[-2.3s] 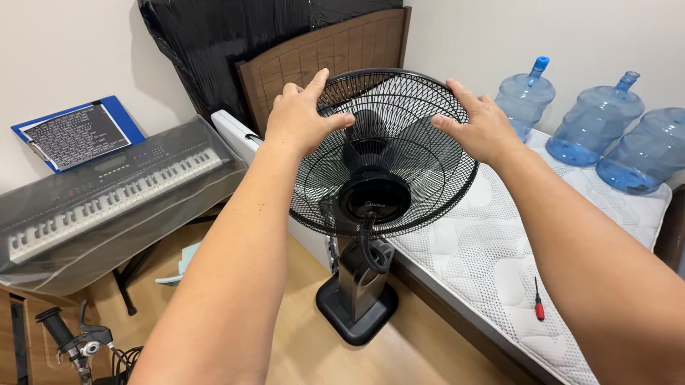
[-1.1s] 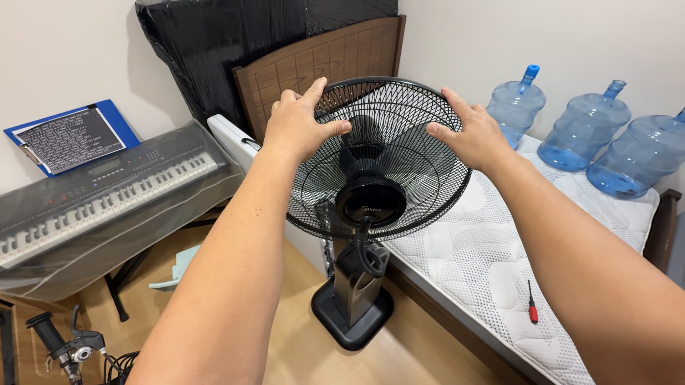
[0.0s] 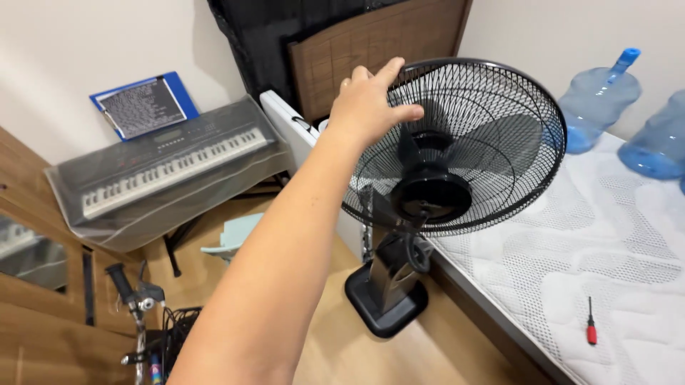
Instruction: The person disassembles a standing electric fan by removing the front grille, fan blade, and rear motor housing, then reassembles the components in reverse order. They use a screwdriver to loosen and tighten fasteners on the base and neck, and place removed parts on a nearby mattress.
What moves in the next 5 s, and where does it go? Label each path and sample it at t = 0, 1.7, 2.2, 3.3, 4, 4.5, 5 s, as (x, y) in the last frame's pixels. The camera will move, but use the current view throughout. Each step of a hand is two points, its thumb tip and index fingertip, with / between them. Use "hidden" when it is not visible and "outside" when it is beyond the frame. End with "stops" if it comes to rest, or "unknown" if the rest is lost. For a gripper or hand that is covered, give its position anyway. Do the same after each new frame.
red-handled screwdriver: (591, 327) (516, 304) hidden hidden hidden hidden hidden
front wire fan grille: (437, 184) hidden (429, 188) (443, 187) (444, 171) (439, 175) (431, 188)
black grille retaining ring: (452, 147) hidden (438, 149) (458, 143) (445, 121) (444, 127) (434, 148)
black flexible hose: (414, 259) (414, 259) (425, 259) (401, 243) (420, 226) (413, 229) (428, 305)
black standing fan: (428, 155) hidden (429, 151) (451, 151) (440, 134) (438, 138) (430, 154)
right hand: (458, 92)/(491, 48) (502, 275)/(507, 258) (438, 277)/(437, 249) (397, 247)/(397, 242) (413, 231)/(414, 234) (407, 233)/(410, 237) (416, 295)/(419, 290)

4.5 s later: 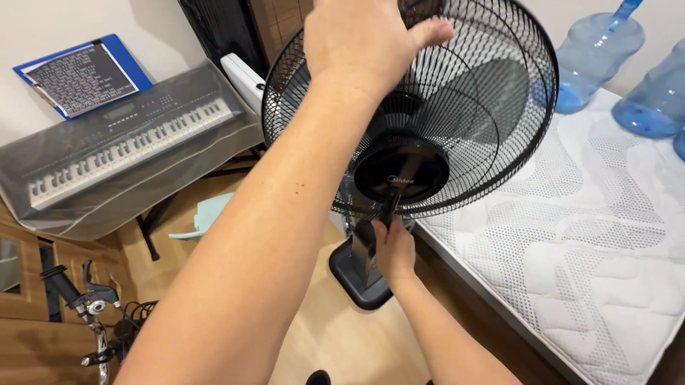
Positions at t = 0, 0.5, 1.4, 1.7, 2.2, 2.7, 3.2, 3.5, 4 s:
red-handled screwdriver: hidden hidden (335, 281) (390, 300) (411, 299) (430, 241) (443, 216) (439, 211) (438, 209)
front wire fan grille: (402, 163) (390, 181) (386, 164) stops
black grille retaining ring: (410, 98) (397, 128) (399, 92) stops
black flexible hose: (386, 214) (406, 289) (440, 266) stops
black standing fan: (399, 115) (387, 139) (388, 108) stops
left hand: (453, 31)/(388, 11) (444, 46)/outside (328, 251)/(337, 263) (378, 266)/(386, 267) (406, 270)/(406, 278) (410, 235)/(410, 233) (376, 213)/(375, 204) (372, 206)/(378, 200) (373, 205)/(377, 201)
right hand: (378, 220)/(384, 223) (394, 280)/(397, 273) (509, 295)/(515, 281) (428, 306)/(426, 281) (447, 265)/(466, 251) (449, 242)/(449, 237) (451, 215)/(453, 208) (448, 210)/(449, 204) (446, 207)/(448, 201)

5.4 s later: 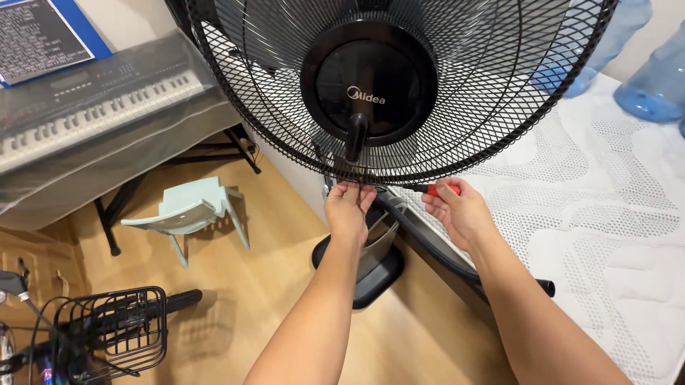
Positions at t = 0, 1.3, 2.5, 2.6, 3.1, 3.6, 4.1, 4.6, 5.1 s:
red-handled screwdriver: (432, 189) (430, 201) (435, 198) (432, 200) stops
left hand: (353, 182)/(357, 183) (349, 191)/(357, 183) stops
right hand: (443, 183)/(440, 184) (445, 195)/(438, 199) (454, 193)/(438, 197) (458, 185)/(436, 206) (450, 195)/(444, 208) (446, 193)/(441, 198) (442, 197)/(437, 204) (448, 206)/(437, 202) (445, 196)/(441, 205)

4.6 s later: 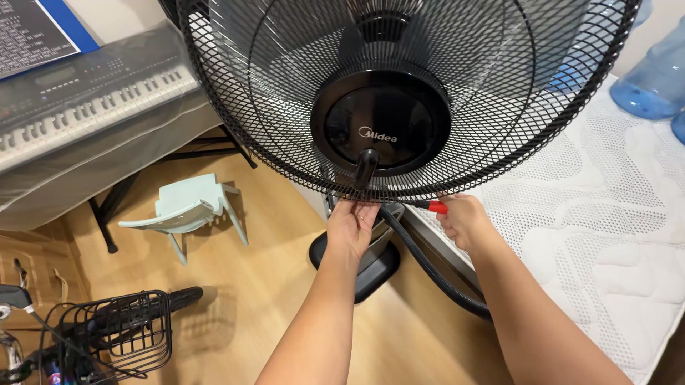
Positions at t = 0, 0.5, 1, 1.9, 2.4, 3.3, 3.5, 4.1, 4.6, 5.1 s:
front wire fan grille: (381, 121) (381, 121) (381, 121) (381, 121) (381, 121) (381, 121) (381, 121) (381, 121) (381, 121) (364, 122)
left hand: (352, 193)/(360, 185) (350, 192)/(357, 185) (350, 193)/(358, 187) (349, 192)/(357, 186) (353, 196)/(361, 187) (350, 196)/(359, 193) (349, 196)/(358, 193) (350, 194)/(360, 189) (349, 195)/(357, 188) (313, 181)/(309, 156)
right hand: (449, 204)/(438, 200) (446, 194)/(442, 203) (452, 196)/(445, 205) (445, 199)/(437, 202) (443, 200)/(437, 207) (438, 197)/(432, 199) (446, 200)/(438, 214) (443, 202)/(435, 207) (438, 204)/(432, 203) (436, 198)/(428, 207)

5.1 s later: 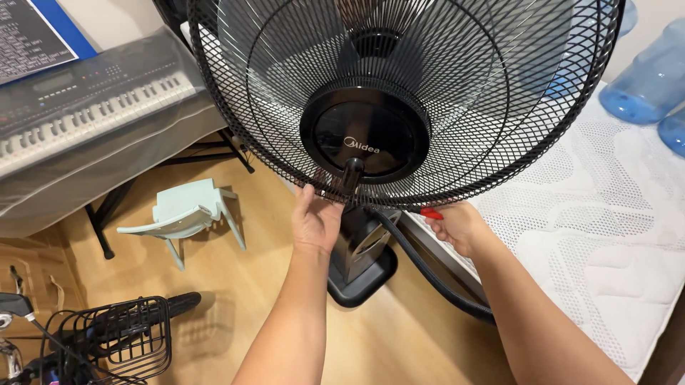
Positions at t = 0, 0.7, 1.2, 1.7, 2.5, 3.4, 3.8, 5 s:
red-handled screwdriver: (427, 213) (429, 215) (428, 214) (521, 249) hidden (520, 250) stops
front wire fan grille: (365, 134) (371, 137) (369, 139) (289, 140) (365, 147) (372, 154) (418, 151) (413, 166)
black grille retaining ring: (405, 45) (410, 49) (392, 52) (348, 63) (370, 95) (390, 100) (448, 75) (440, 166)
black standing fan: (375, 52) (379, 58) (377, 64) (322, 62) (368, 100) (380, 102) (413, 92) (392, 84)
left hand: (311, 187)/(307, 161) (313, 184)/(317, 164) (313, 188)/(317, 168) (274, 177)/(290, 167) (189, 141)/(220, 125) (214, 125)/(237, 124) (233, 129)/(252, 125) (293, 166)/(278, 176)
right hand: (434, 202)/(425, 211) (434, 207)/(427, 208) (418, 221)/(418, 213) (517, 255)/(517, 254) (553, 143)/(519, 139) (530, 176)/(512, 155) (459, 204)/(450, 181) (489, 183)/(468, 158)

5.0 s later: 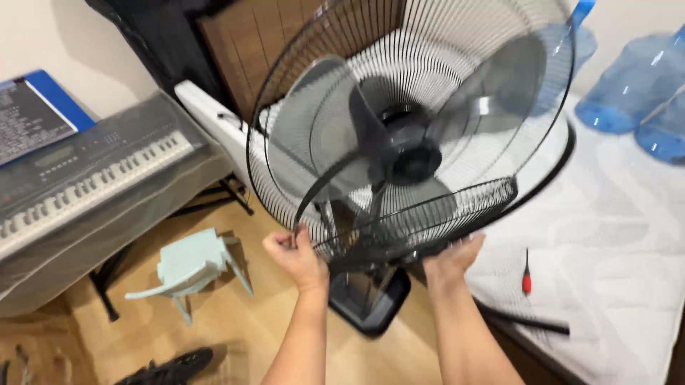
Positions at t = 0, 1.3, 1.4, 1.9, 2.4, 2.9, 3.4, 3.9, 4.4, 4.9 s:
front wire fan grille: (412, 233) (509, 292) (529, 288) (621, 261) (586, 226) (533, 217) (546, 218) stops
black grille retaining ring: (433, 209) (683, 335) outside outside (640, 298) (593, 223) (610, 257) (541, 221) (552, 219) (549, 197)
left hand: (299, 229)/(286, 240) (494, 382)/(458, 360) (513, 379)/(477, 357) (602, 319)/(595, 303) (598, 264)/(576, 247) (567, 232)/(551, 232) (556, 244)/(545, 245) (474, 194)/(482, 204) (481, 231)/(478, 237) (506, 254)/(484, 251)
right hand: (481, 224)/(458, 200) (554, 269)/(530, 254) (572, 270)/(547, 254) outside/(643, 251) (631, 250)/(614, 253) (533, 273)/(528, 270) (556, 321)/(544, 319) (589, 312)/(633, 325) (606, 276)/(580, 274) (548, 286)/(538, 290)

